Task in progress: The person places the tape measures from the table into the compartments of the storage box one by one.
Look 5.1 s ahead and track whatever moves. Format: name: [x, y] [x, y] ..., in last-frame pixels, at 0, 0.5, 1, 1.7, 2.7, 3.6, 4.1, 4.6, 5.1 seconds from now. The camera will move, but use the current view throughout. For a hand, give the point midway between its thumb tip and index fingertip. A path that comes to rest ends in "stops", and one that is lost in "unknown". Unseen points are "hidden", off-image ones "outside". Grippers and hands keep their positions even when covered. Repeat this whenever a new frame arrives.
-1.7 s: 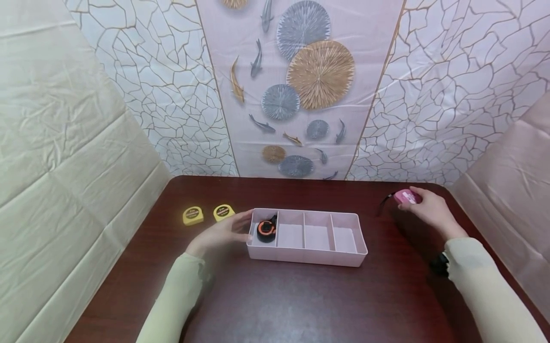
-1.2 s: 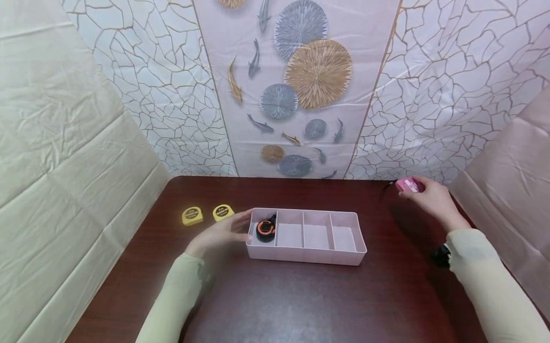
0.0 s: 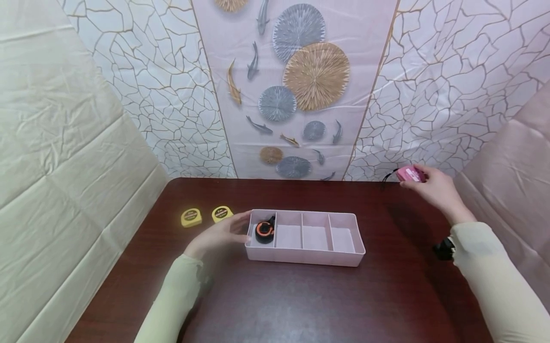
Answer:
pink tape measure: [409, 174] [398, 171] [385, 168] [373, 166] [352, 171] [333, 182] [320, 191] [306, 201] [301, 209]
right hand: [410, 171] [399, 169] [386, 166] [375, 164] [353, 171] [336, 181] [321, 190] [308, 199] [304, 208]

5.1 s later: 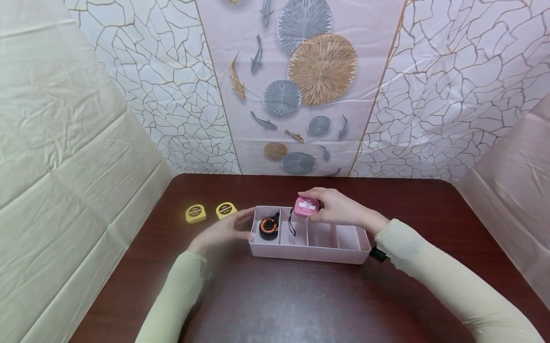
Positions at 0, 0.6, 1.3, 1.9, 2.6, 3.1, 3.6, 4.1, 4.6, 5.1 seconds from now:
pink tape measure: [306, 207] [302, 215] [296, 221] [295, 224] [294, 224] [294, 224] [293, 235] stops
right hand: [308, 205] [303, 215] [298, 220] [296, 223] [296, 223] [295, 222] [294, 219] [295, 217] [302, 211] [313, 207]

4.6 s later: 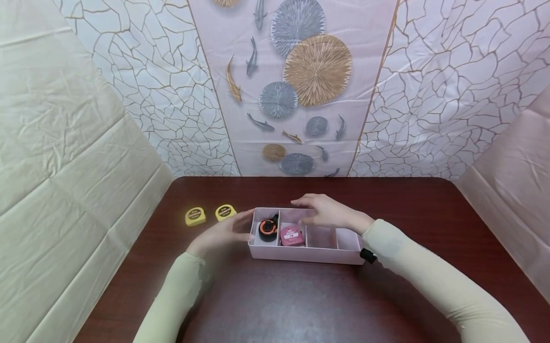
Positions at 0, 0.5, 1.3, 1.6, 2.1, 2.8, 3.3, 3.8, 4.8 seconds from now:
right hand: [300, 212] [311, 207] [328, 204] [332, 205] [336, 205] [345, 209] [349, 213] [359, 216] [362, 217]

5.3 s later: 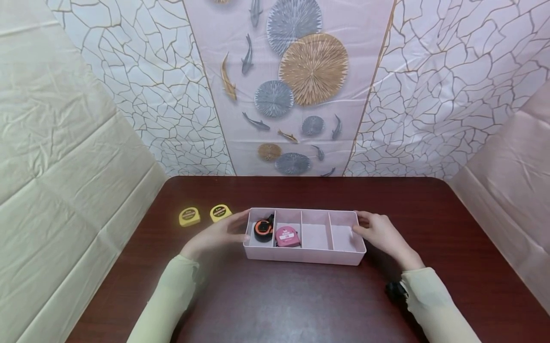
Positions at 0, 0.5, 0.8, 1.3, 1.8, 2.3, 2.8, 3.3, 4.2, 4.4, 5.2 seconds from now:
left hand: [257, 223] [257, 223] [257, 224] [256, 223] [256, 224] [256, 224] [256, 223] [256, 223] [250, 216] [249, 213] [228, 191]

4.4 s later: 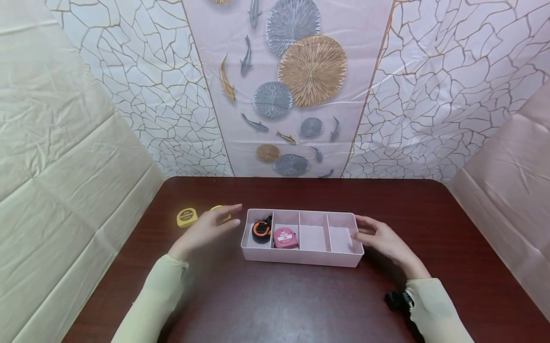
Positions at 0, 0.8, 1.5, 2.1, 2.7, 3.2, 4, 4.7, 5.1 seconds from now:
left hand: [247, 214] [226, 192] [196, 185] [175, 179] [174, 181] [185, 191] [190, 204] [192, 211] [194, 213]

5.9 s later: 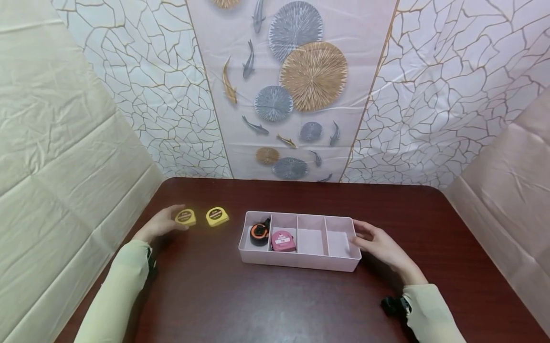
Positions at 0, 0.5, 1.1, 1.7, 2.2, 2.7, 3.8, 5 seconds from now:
yellow tape measure: [186, 218] [186, 219] [186, 218] [184, 219] [183, 217] [179, 211] [167, 187] [157, 164]
left hand: [194, 216] [196, 218] [195, 218] [194, 218] [192, 216] [188, 210] [176, 186] [167, 165]

